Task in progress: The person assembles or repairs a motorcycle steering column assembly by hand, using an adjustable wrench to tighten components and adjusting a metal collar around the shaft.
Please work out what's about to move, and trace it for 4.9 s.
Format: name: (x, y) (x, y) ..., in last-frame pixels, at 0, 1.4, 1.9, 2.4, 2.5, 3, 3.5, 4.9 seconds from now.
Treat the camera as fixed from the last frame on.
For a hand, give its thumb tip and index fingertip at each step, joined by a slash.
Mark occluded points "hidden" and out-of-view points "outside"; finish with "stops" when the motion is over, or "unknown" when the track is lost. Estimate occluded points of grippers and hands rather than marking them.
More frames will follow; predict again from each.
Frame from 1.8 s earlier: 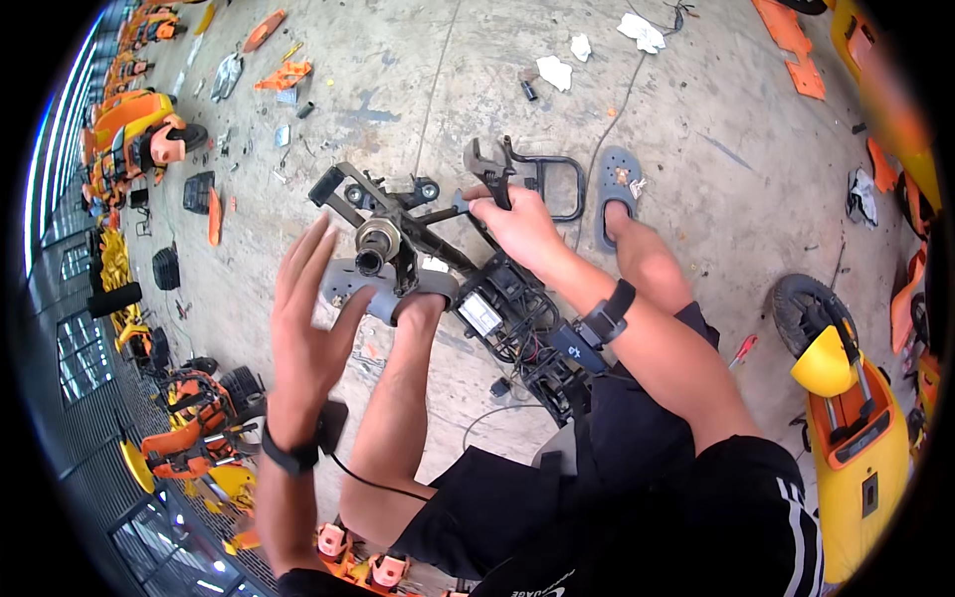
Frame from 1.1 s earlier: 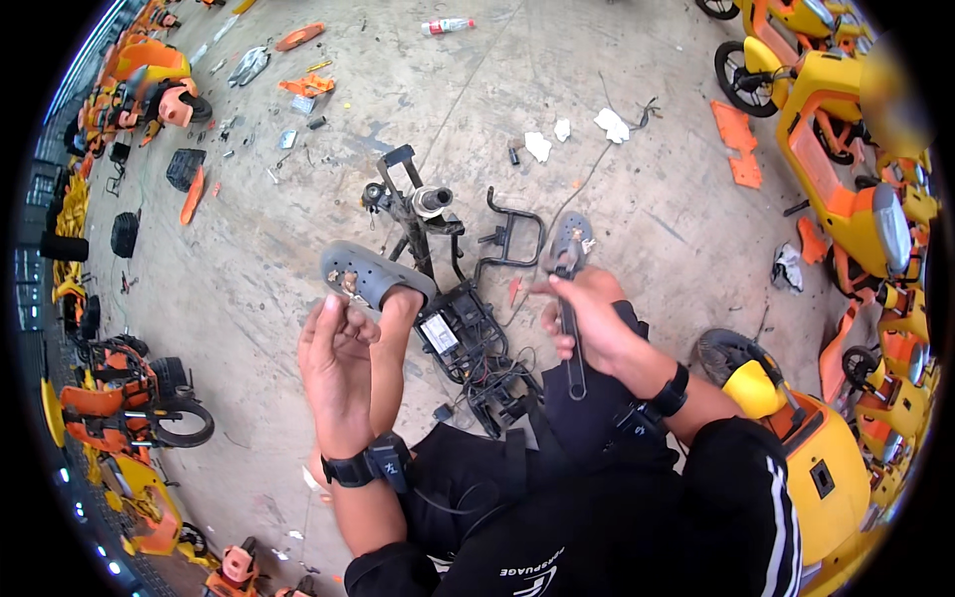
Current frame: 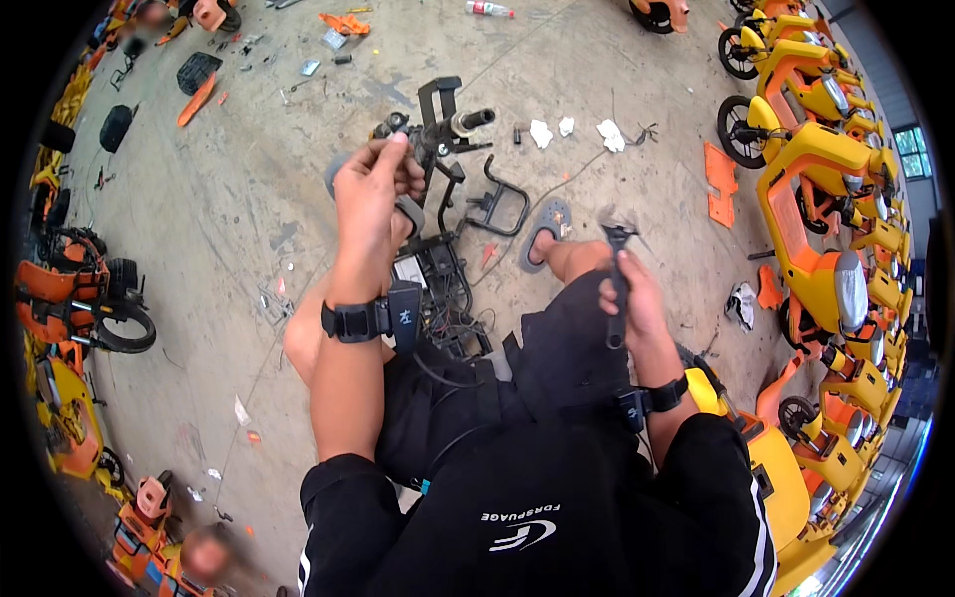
adjustable wrench: (618, 281) (614, 372) (613, 327) (612, 299) (613, 294) (609, 269) (571, 178) (535, 170)
left hand: (401, 135)/(409, 149) (382, 164)/(394, 169) (408, 189)/(414, 195) (419, 198)/(425, 204) (424, 202)/(431, 208) (360, 248)/(368, 252) (316, 295)/(329, 299) (303, 295)/(317, 297)
right hand: (625, 253)/(611, 257) (612, 376)/(610, 378) (613, 335)/(611, 333) (612, 306)/(611, 305) (612, 301)/(611, 300) (607, 282)/(606, 280) (570, 188)/(570, 190) (536, 178)/(533, 178)

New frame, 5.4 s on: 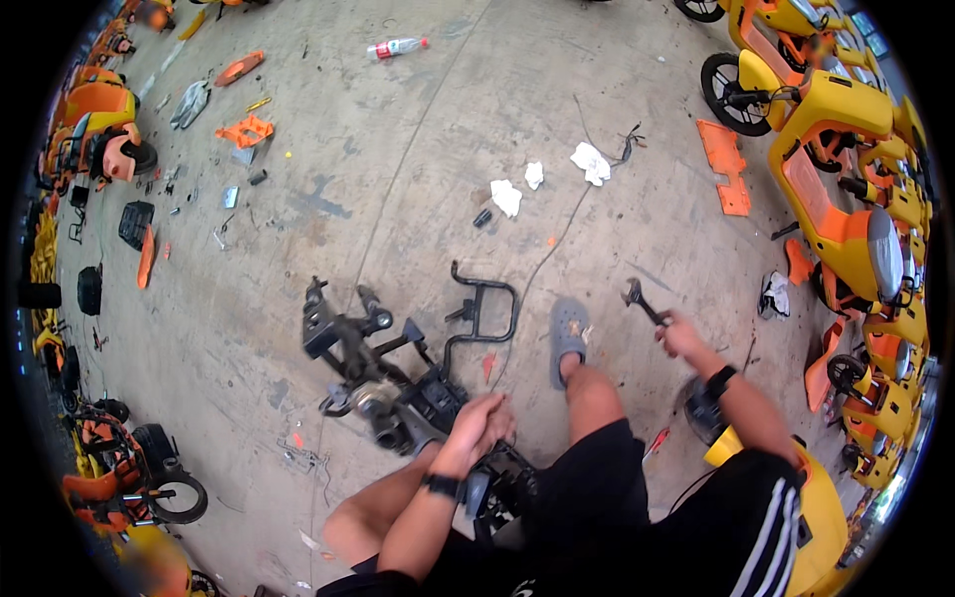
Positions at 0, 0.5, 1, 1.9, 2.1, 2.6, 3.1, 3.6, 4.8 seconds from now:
adjustable wrench: (651, 312) (625, 399) (621, 400) (652, 426) (664, 451) (680, 490) (661, 499) (660, 492) (644, 496)
dark metal collar: (482, 218) (482, 218) (495, 238) outside outside (353, 524) (375, 456) (393, 455) (372, 427)
left hand: (501, 396)/(508, 402) (481, 237)/(473, 229) (490, 248)/(480, 241) (496, 581)/(524, 519) (461, 587)/(490, 550) (395, 484)/(349, 443) (402, 411)/(374, 382) (411, 410)/(387, 376) (401, 380)/(363, 375)
right hand: (660, 329)/(658, 322) (626, 403)/(627, 406) (623, 407)/(625, 406) (653, 432)/(654, 426) (668, 454)/(670, 448) (685, 492)/(685, 490) (664, 501)/(664, 499) (661, 497)/(660, 495) (648, 501)/(648, 497)

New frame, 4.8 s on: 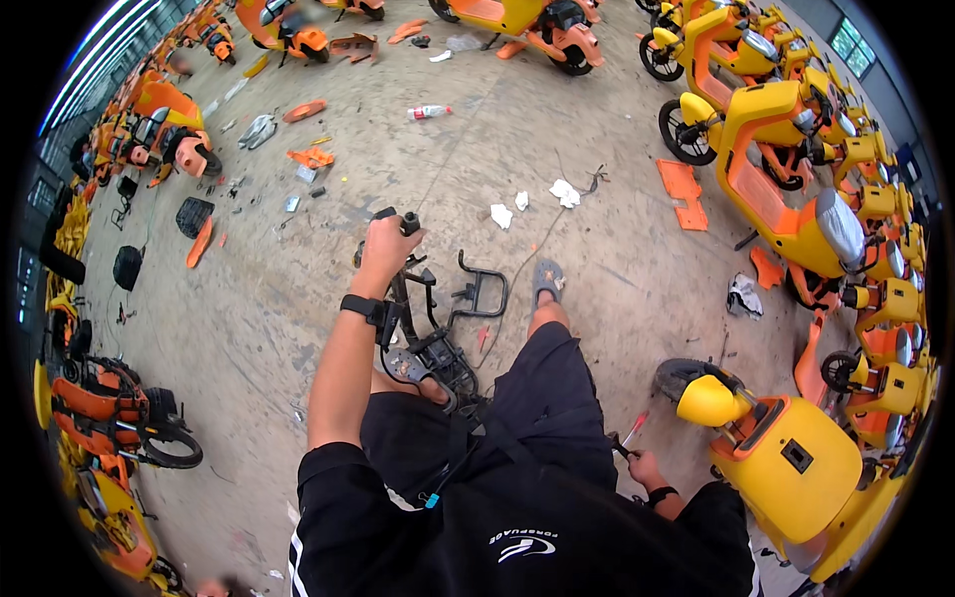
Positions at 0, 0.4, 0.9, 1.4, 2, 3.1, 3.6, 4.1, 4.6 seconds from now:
adjustable wrench: (625, 452) (622, 451) (619, 465) (606, 464) hidden hidden hidden (638, 311) (595, 294)
dark metal collar: (409, 224) (404, 223) (402, 221) (402, 214) (400, 190) (413, 241) stops
cordless power drill: hidden hidden hidden hidden hidden outside outside (426, 571) (412, 560)
left hand: (423, 233)/(401, 235) (418, 228)/(397, 220) (411, 223)/(403, 214) (414, 223)/(396, 213) (419, 197)/(405, 202) (454, 551)/(458, 545) (455, 561)/(452, 553) (435, 580)/(431, 574) (319, 450)/(326, 445)
right hand: (628, 455)/(629, 454) (624, 454)/(627, 457) (621, 468)/(620, 468) (611, 468)/(611, 469) (616, 448)/(617, 449) (528, 322)/(534, 320) (579, 304)/(585, 304) (633, 313)/(638, 316) (608, 301)/(600, 305)

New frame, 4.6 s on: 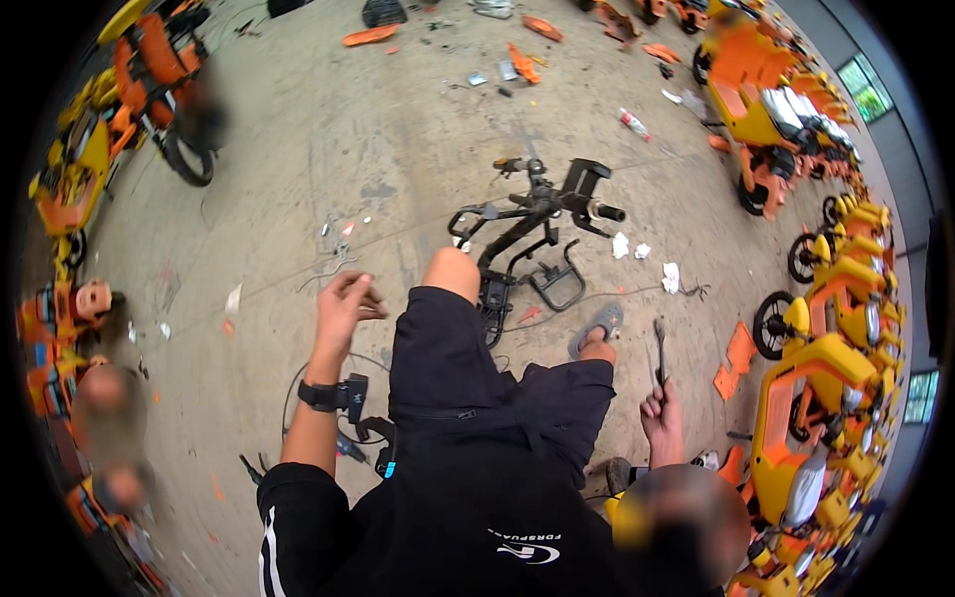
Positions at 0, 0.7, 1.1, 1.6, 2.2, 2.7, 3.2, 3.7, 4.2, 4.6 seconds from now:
adjustable wrench: (661, 369) (637, 261) (635, 243) (633, 249) (621, 276) (605, 260) (598, 263) (599, 262) (589, 262) (589, 264)
left hand: (364, 281)/(371, 283) (450, 276)/(465, 283) (452, 269)/(465, 273) (459, 263)/(471, 266) (466, 265)/(477, 269) stops
right hand: (665, 382)/(657, 380) (638, 275)/(642, 272) (637, 259)/(644, 257) (637, 270)/(642, 253) (616, 289)/(628, 275) (606, 282)/(613, 261) (592, 285)/(605, 259) (597, 285)/(605, 255) (578, 285)/(601, 258) (577, 284)/(599, 261)

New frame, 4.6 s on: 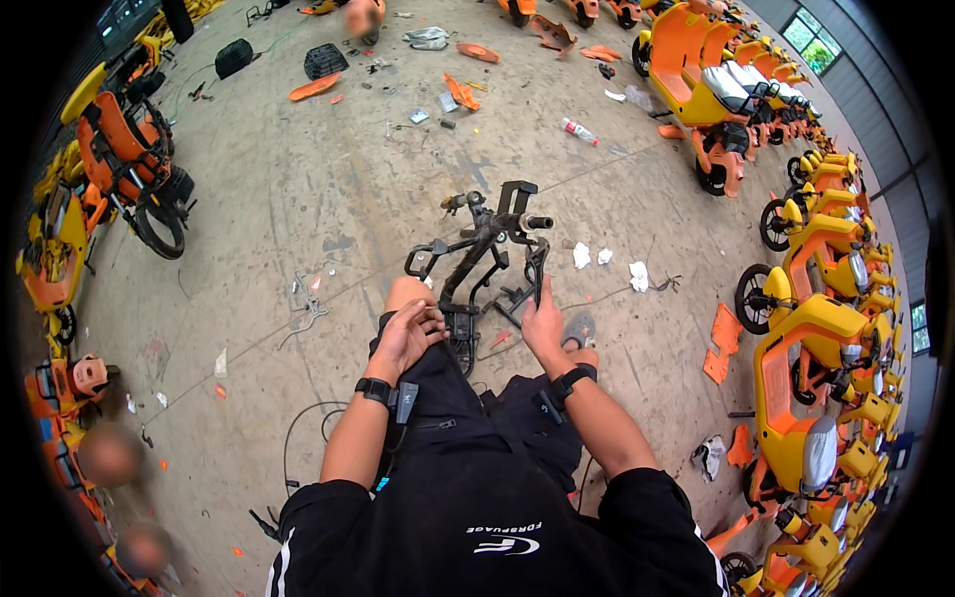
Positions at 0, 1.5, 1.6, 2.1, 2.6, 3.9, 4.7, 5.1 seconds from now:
adjustable wrench: (539, 279) (539, 281) (539, 282) (538, 283) (538, 283) (438, 311) (434, 318) (418, 320)
right hand: (530, 301)/(549, 274) (531, 303)/(546, 280) (532, 301)/(547, 279) (531, 302)/(547, 280) (531, 302)/(546, 281) (440, 328)/(440, 306) (519, 469)/(482, 485) (469, 499)/(445, 502)

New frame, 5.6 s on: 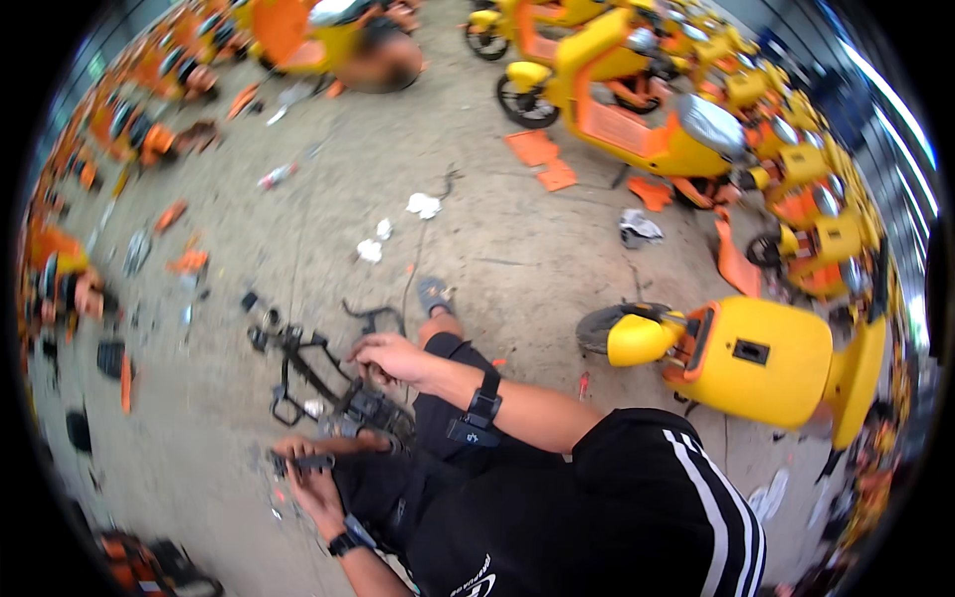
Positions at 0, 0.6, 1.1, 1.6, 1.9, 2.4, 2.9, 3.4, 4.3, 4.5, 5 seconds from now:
adjustable wrench: (303, 463) (325, 445) (330, 448) (320, 450) (318, 449) (318, 453) (318, 450) stops
left hand: (288, 466)/(291, 447) (301, 445)/(312, 436) (314, 450)/(319, 436) (306, 451)/(314, 442) (303, 450)/(312, 443) (303, 455)/(310, 443) (304, 451)/(310, 440) (305, 448)/(312, 439) stops
right hand: (361, 362)/(350, 366) (433, 363)/(426, 367) (430, 363)/(422, 367) (430, 365)/(421, 367) (432, 364)/(423, 366) (434, 364)/(424, 367) (434, 361)/(425, 364) (435, 358)/(426, 362) stops

